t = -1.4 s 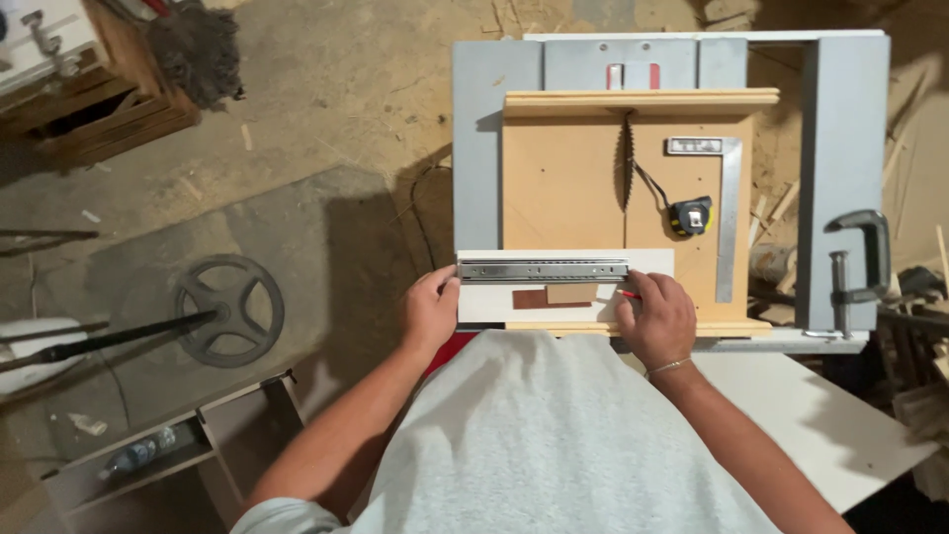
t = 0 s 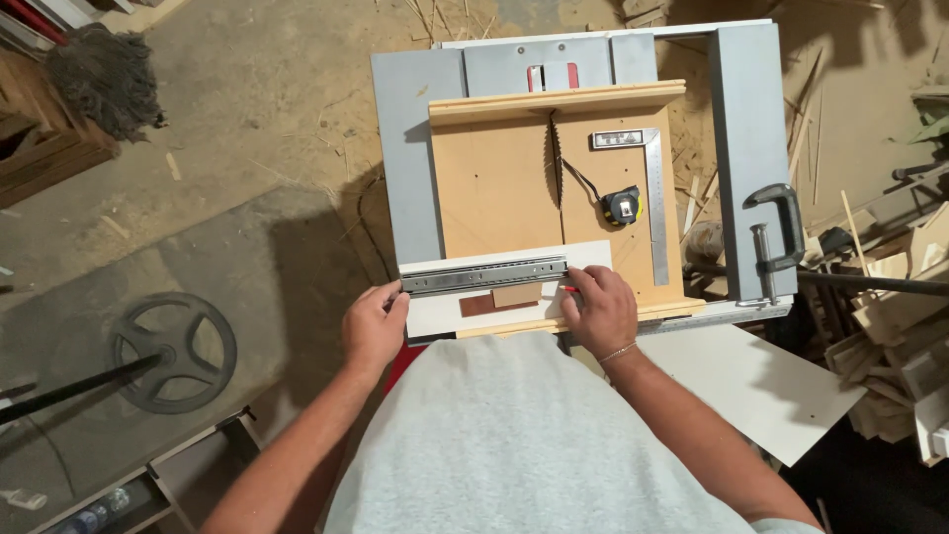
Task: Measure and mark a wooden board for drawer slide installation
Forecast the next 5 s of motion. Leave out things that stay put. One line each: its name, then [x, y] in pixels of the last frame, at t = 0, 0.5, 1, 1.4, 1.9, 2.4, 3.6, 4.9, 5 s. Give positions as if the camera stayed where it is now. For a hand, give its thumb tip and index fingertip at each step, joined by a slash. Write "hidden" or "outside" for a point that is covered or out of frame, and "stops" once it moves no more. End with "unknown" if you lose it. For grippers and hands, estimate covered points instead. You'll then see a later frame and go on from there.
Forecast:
black and yellow tape measure: [620, 206] [620, 206] [620, 206] [620, 206] [620, 206] [620, 206] [624, 208] [528, 336] [534, 339]
red pencil: [569, 289] [568, 288] [569, 289] [570, 288] [569, 288] [572, 287] hidden [650, 270] [650, 270]
left hand: [405, 297]/[401, 282] [406, 297]/[399, 282] [406, 299]/[399, 283] [406, 301]/[400, 285] [406, 301]/[400, 285] [405, 297]/[400, 286] [377, 292]/[377, 285] [513, 333]/[508, 321] [520, 345]/[519, 334]
right hand: [568, 294]/[571, 272] [569, 293]/[570, 272] [569, 293]/[569, 273] [569, 293]/[570, 274] [568, 292]/[569, 275] [567, 293]/[570, 274] [611, 226]/[638, 201] [518, 310]/[511, 304] [519, 310]/[514, 306]

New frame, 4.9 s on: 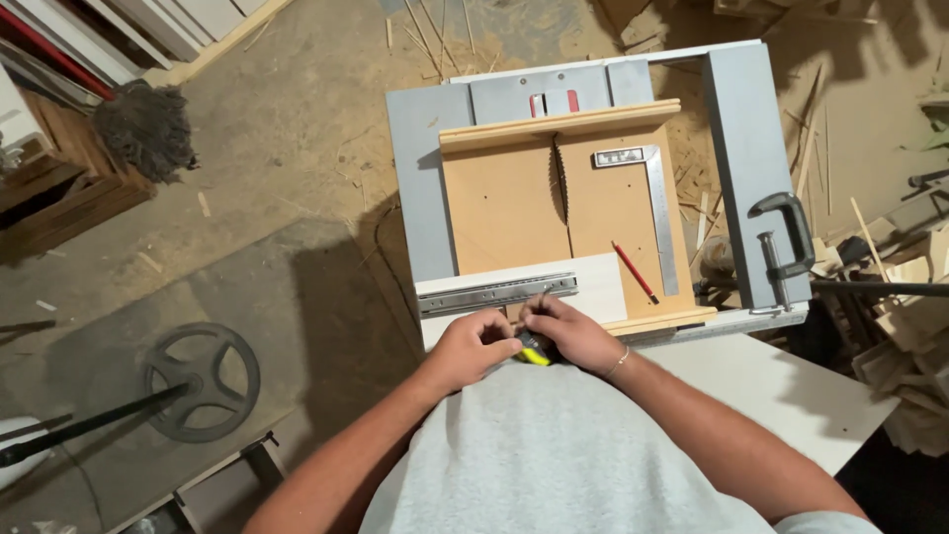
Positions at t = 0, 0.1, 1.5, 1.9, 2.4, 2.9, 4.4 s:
black and yellow tape measure: [534, 347] [541, 350] [541, 343] [548, 346] [650, 289] [644, 284] [635, 284]
left hand: [519, 343]/[514, 332] [526, 355]/[525, 344] [531, 343]/[530, 333] [502, 331]/[495, 325] [408, 278]/[402, 283] [413, 289]/[410, 293] [420, 288]/[420, 287]
right hand: [523, 322]/[517, 317] [525, 323]/[521, 319] [526, 365]/[518, 292] [532, 351]/[523, 339] [624, 276]/[626, 276] [625, 263]/[626, 264] [613, 267]/[624, 257]

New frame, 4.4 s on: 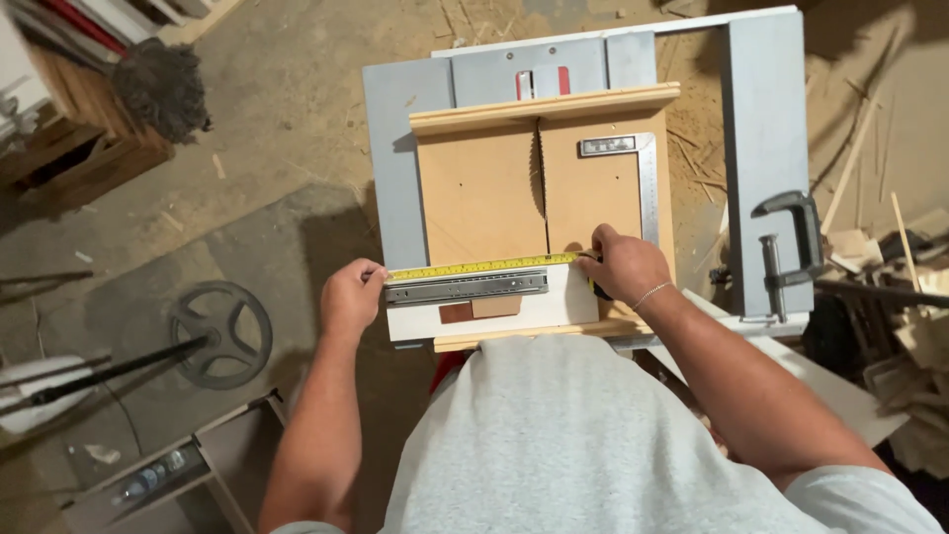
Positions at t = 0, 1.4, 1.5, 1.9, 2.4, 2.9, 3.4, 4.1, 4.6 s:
right hand: [580, 262]/[596, 251] [571, 259]/[584, 262] stops

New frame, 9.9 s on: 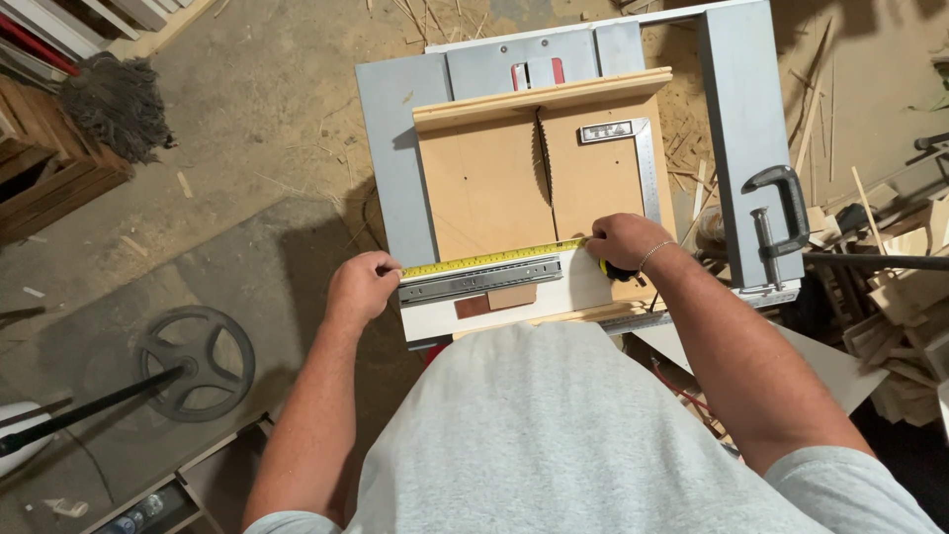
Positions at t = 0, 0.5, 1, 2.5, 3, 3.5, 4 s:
right hand: [589, 248]/[602, 251] [589, 247]/[601, 251] [590, 247]/[602, 250] [582, 242]/[597, 247] stops

